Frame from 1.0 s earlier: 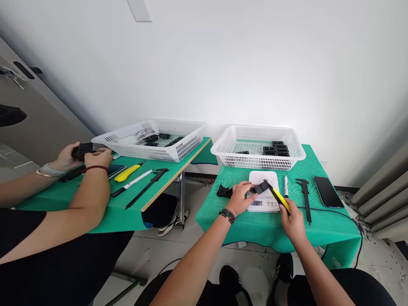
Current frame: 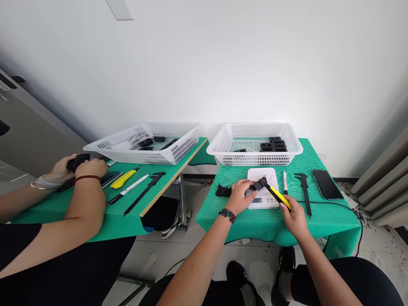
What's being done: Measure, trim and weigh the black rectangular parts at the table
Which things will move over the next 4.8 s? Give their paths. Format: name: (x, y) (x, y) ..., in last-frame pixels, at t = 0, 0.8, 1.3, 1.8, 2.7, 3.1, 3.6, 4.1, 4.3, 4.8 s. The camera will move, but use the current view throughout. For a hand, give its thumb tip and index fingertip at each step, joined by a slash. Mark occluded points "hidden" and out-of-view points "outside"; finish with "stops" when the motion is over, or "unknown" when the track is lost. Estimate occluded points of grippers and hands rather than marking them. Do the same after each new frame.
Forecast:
yellow and black utility knife: (278, 196) (282, 191) (287, 189) (277, 200) (276, 198) (277, 193) (278, 197) (280, 195) (283, 192) (279, 193)
right hand: (281, 204)/(279, 198) (284, 196)/(283, 195) (290, 198)/(288, 194) (282, 206)/(277, 198) (282, 204)/(278, 197) (284, 201)/(282, 194) (286, 205)/(282, 200) (288, 201)/(286, 197) (291, 199)/(290, 196) (285, 202)/(283, 197)

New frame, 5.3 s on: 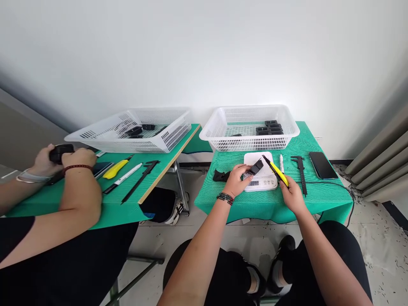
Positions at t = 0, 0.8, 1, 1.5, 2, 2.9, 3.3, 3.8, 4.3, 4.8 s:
yellow and black utility knife: (276, 171) (271, 179) (269, 179) (271, 177) (271, 179) (274, 172) (277, 169) (278, 169) (271, 177) (274, 173)

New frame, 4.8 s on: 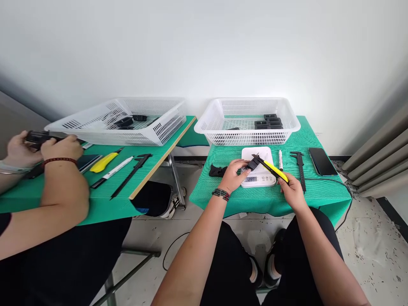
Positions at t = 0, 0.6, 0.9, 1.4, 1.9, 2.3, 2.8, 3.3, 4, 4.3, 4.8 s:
yellow and black utility knife: (273, 169) (272, 171) (272, 176) (275, 169) (272, 178) (272, 180) (271, 182) (273, 179) stops
left hand: (249, 170)/(251, 166) (249, 169)/(251, 164) (249, 169)/(252, 164) (249, 168)/(251, 163) (246, 165)/(247, 160) (246, 167)/(247, 159) (244, 162)/(245, 160) (250, 169)/(247, 156) (252, 164)/(243, 151) (257, 169)/(250, 153) (254, 165)/(245, 152)
right hand: (279, 177)/(276, 177) (278, 179)/(275, 178) (278, 182)/(275, 178) (281, 178)/(278, 175) (279, 186)/(275, 180) (278, 188)/(275, 183) (278, 189)/(276, 185) (279, 189)/(277, 185) (283, 189)/(280, 187) stops

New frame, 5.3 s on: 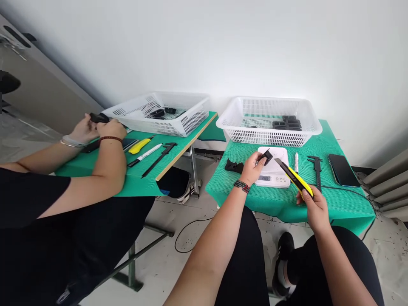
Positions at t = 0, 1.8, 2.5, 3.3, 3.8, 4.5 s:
yellow and black utility knife: (296, 178) (290, 165) (289, 170) stops
left hand: (266, 156)/(264, 158) (273, 163)/(267, 160) (268, 165)/(264, 159) stops
right hand: (302, 189)/(300, 189) (295, 175)/(294, 175) (295, 179)/(294, 178) stops

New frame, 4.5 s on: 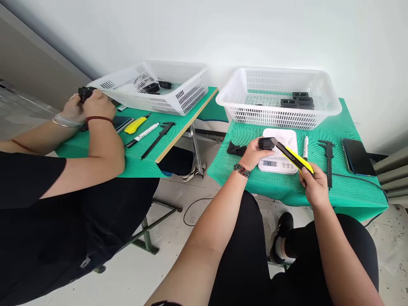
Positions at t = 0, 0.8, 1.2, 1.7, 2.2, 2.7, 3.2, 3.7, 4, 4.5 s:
yellow and black utility knife: (295, 157) (295, 156) (295, 157) (295, 156) (304, 151) (296, 156) (294, 156) (293, 155) (300, 152) (301, 151)
left hand: (276, 153)/(272, 145) (277, 154)/(273, 145) (276, 153)/(272, 145) (277, 153)/(271, 146) (277, 154)/(270, 148) (280, 147)/(274, 143) (278, 148)/(273, 145) (277, 148)/(275, 144) (277, 149)/(274, 145) (274, 146)/(268, 136)
right hand: (302, 168)/(301, 165) (302, 168)/(301, 165) (303, 167)/(300, 163) (304, 165)/(301, 162) (310, 162)/(308, 162) (303, 167)/(300, 164) (301, 167)/(299, 163) (300, 165)/(300, 162) (307, 164)/(306, 162) (308, 164)/(305, 164)

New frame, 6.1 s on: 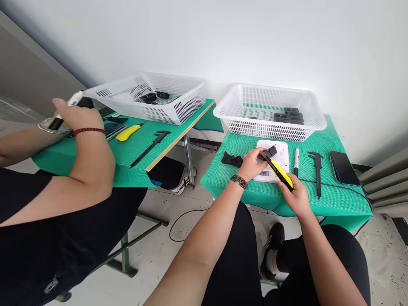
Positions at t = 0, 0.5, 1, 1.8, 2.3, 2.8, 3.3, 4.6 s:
yellow and black utility knife: (279, 172) (278, 170) (278, 170) (280, 170) (279, 167) (282, 163) (282, 170) (284, 166)
left hand: (267, 161)/(268, 152) (267, 162)/(267, 156) (262, 157)/(266, 156) (270, 157)/(263, 160) (270, 155)/(262, 163) (269, 154)/(260, 164) (253, 147)/(268, 157) (254, 145)/(268, 159)
right hand: (279, 181)/(279, 175) (280, 181)/(280, 173) (283, 180)/(281, 173) (284, 180)/(281, 174) (284, 178)/(283, 172) (288, 173)/(285, 171) (287, 179)/(284, 177) (288, 175)/(286, 173)

